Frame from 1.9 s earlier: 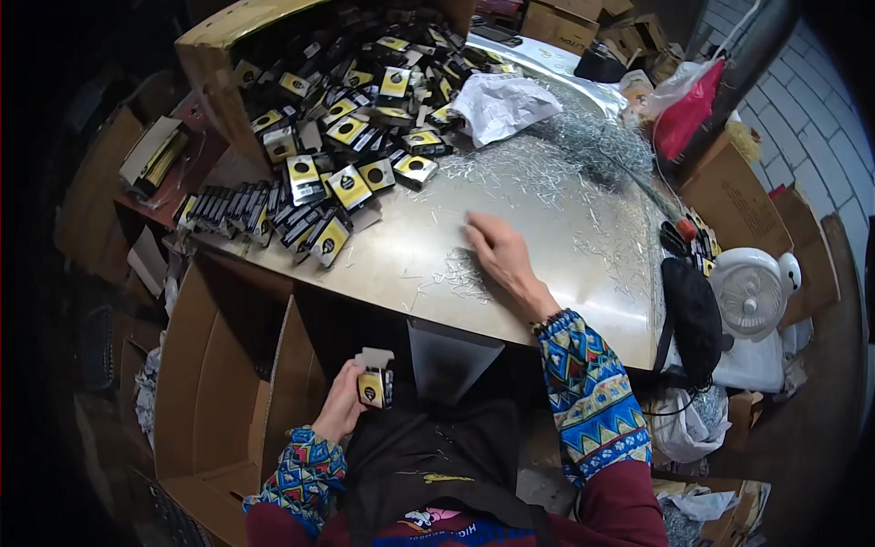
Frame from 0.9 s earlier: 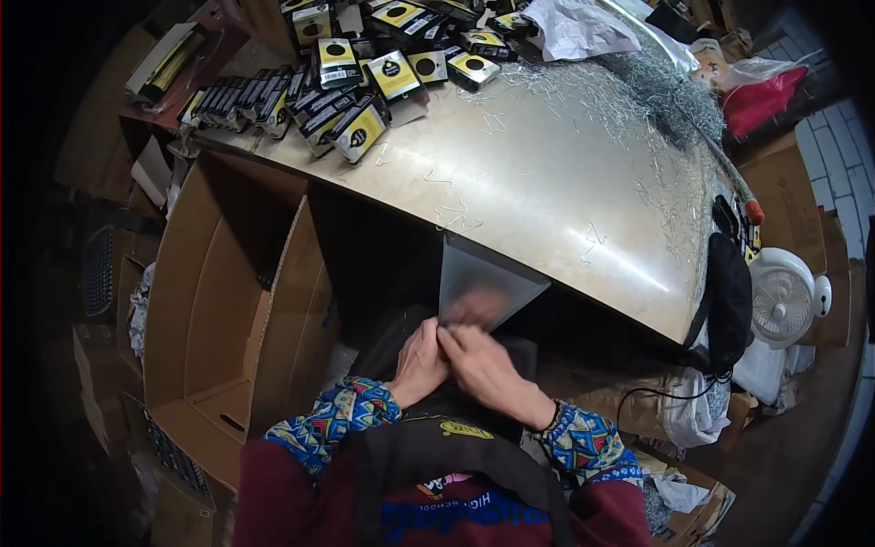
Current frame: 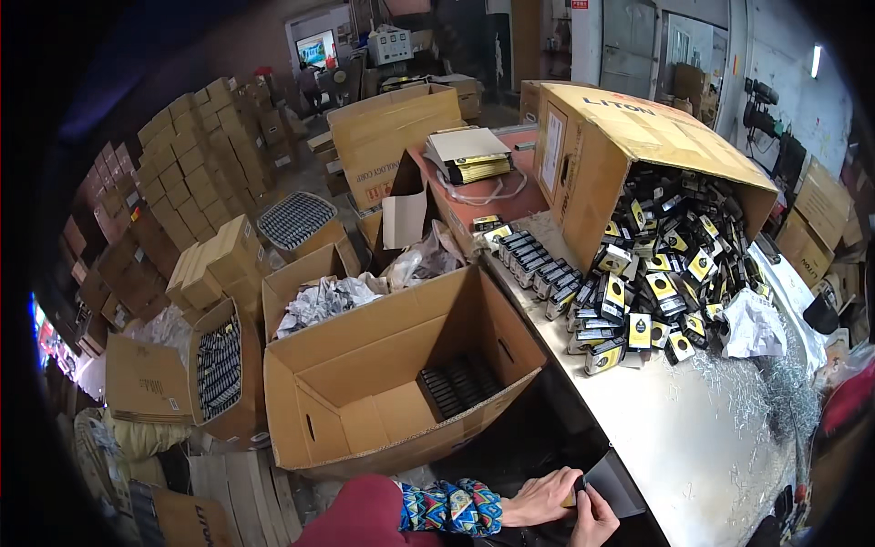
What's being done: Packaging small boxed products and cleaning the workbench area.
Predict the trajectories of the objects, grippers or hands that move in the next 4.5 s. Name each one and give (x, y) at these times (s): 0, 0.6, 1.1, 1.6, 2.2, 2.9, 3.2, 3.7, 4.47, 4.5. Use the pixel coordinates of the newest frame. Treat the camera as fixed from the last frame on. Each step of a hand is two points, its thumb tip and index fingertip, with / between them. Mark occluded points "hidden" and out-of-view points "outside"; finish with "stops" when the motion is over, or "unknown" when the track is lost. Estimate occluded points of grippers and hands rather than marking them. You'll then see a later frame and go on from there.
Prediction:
small yellow and black box: (574, 492) (592, 484) (613, 370) stops
small yellow and black box: hidden hidden hidden (658, 330) (528, 463) (528, 528) (538, 520) (549, 500) (582, 496) (581, 498)
bunch of metal paper clips: hidden hidden hidden (711, 421) (692, 473) (596, 498) (577, 499) (547, 499) (591, 489) (591, 490)
left hand: (573, 504)/(577, 472) (581, 497)/(585, 475) (621, 346)/(653, 338) (642, 337)/(652, 323) (527, 453)/(539, 446) (537, 521)/(541, 512) (533, 537)/(540, 505) (543, 523)/(556, 474) (577, 513)/(591, 470) (577, 514)/(592, 472)
right hand: (584, 494)/(588, 485) (587, 499)/(593, 484) (660, 463)/(672, 446) (692, 423)/(702, 410) (710, 461)/(723, 450) (612, 501)/(624, 480) (557, 525)/(562, 507) (564, 513)/(576, 499) (586, 507)/(598, 498) (582, 507)/(594, 498)

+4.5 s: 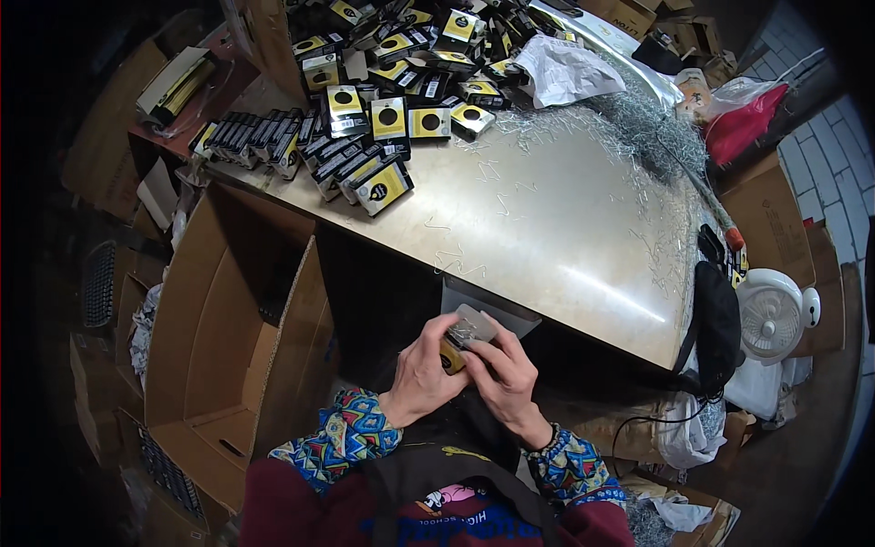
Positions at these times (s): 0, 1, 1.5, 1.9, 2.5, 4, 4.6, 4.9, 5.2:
small yellow and black box: (458, 345) (456, 342) (465, 333) (461, 330) (455, 331) hidden (412, 189) stops
small yellow and black box: (472, 120) (472, 120) (472, 120) (472, 120) (472, 120) (513, 139) (482, 265) (390, 341) (440, 388)
bunch of metal paper clips: hidden hidden hidden hidden hidden (551, 184) (551, 232) (537, 229) (486, 266)
left hand: (471, 361)/(447, 312) (462, 355)/(446, 313) (472, 361)/(456, 300) (472, 349)/(454, 300) (457, 342)/(445, 305) (508, 168)/(525, 116) (484, 286)/(472, 242) (387, 322)/(396, 311) (443, 372)/(448, 361)
right hand: (467, 354)/(471, 339) (468, 344)/(468, 327) (493, 318)/(492, 305) (477, 336)/(478, 315) (465, 330)/(468, 317) (557, 201)/(561, 180) (557, 227)/(563, 203) (527, 211)/(533, 186) (469, 268)/(481, 235)

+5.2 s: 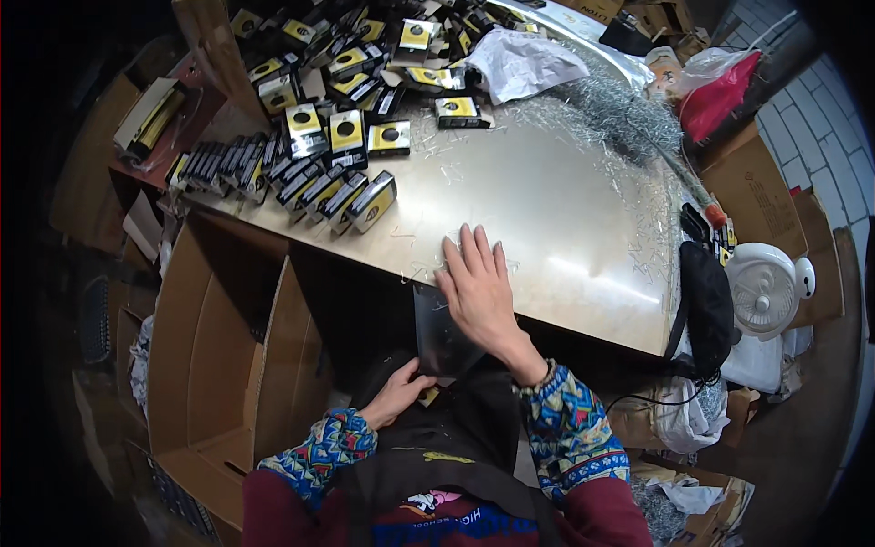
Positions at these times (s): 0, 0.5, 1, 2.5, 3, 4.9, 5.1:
small yellow and black box: (428, 394) (439, 382) (421, 387) (441, 342) (432, 339) (446, 328) (446, 326)
bunch of metal paper clips: (458, 271) (438, 368) (423, 385) hidden hidden hidden hidden
left hand: (430, 378)/(435, 367) (454, 399)/(431, 365) (428, 403)/(415, 353) (449, 349)/(427, 309) (443, 346)/(423, 313) (449, 340)/(438, 302) (457, 331)/(441, 300)
right hand: (441, 274)/(451, 241) (467, 353)/(450, 335) (442, 377)/(439, 361) (443, 343)/(447, 322) (444, 341)/(445, 323) (460, 325)/(460, 310) (461, 330)/(461, 313)

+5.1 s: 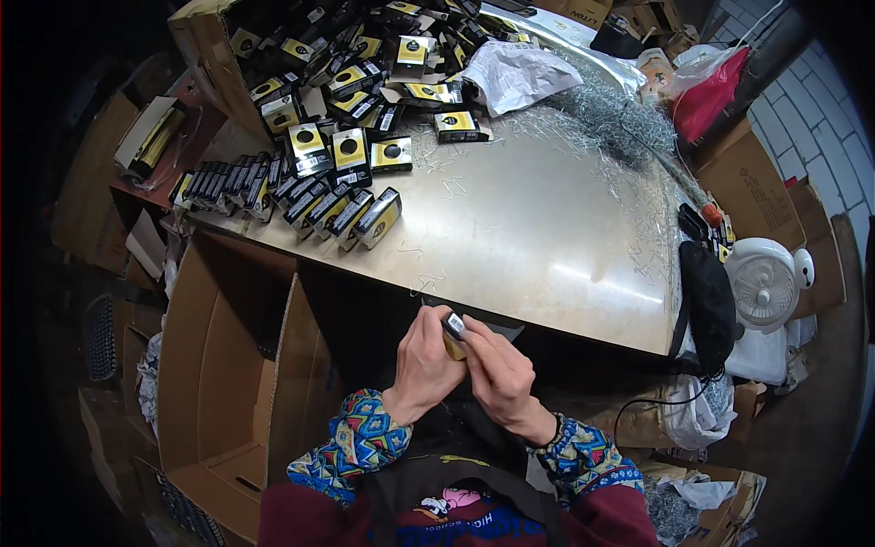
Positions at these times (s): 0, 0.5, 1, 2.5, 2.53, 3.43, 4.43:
small yellow and black box: (454, 336) (489, 256) (396, 215) stops
small yellow and black box: (457, 126) (457, 126) (461, 130) (441, 405) (442, 404) (436, 395) (425, 373)
bunch of metal paper clips: hidden hidden (609, 186) (452, 360) (453, 361) hidden (428, 365)
left hand: (464, 340)/(447, 310) (469, 268)/(462, 230) (450, 153)/(448, 126) (443, 388)/(445, 372) (441, 390)/(444, 373) (453, 392)/(445, 375) (448, 394)/(417, 343)
right hand: (468, 339)/(468, 323) (507, 275)/(510, 249) (598, 197)/(609, 185) (465, 326)/(470, 290) (473, 333)/(471, 299) (505, 323)/(512, 289) (458, 377)/(461, 347)

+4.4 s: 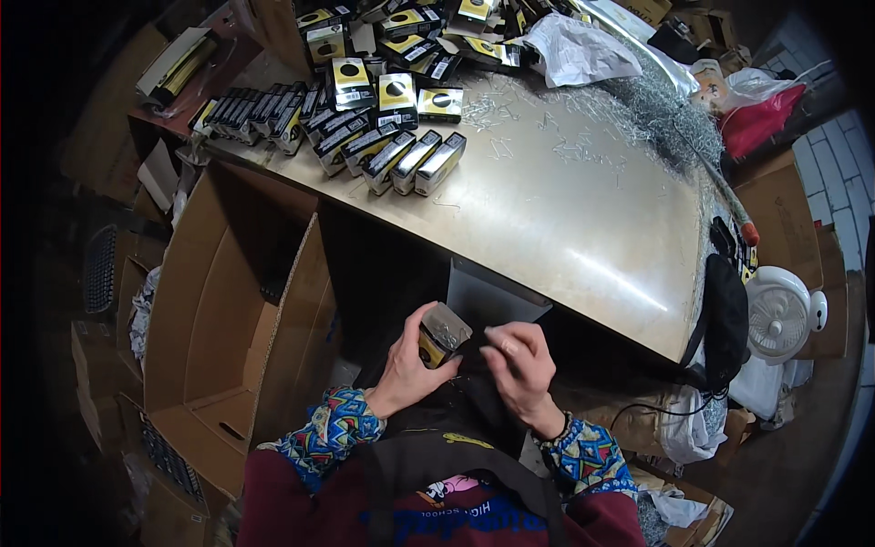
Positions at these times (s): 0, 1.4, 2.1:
small yellow and black box: (440, 338) (460, 178) (460, 178)
small yellow and black box: (489, 52) (489, 52) (514, 33)
left hand: (459, 364)/(437, 305) (482, 125)/(491, 89) (516, 60)/(527, 6)
right hand: (476, 348)/(486, 316) (567, 182)/(574, 161) (530, 166)/(536, 138)

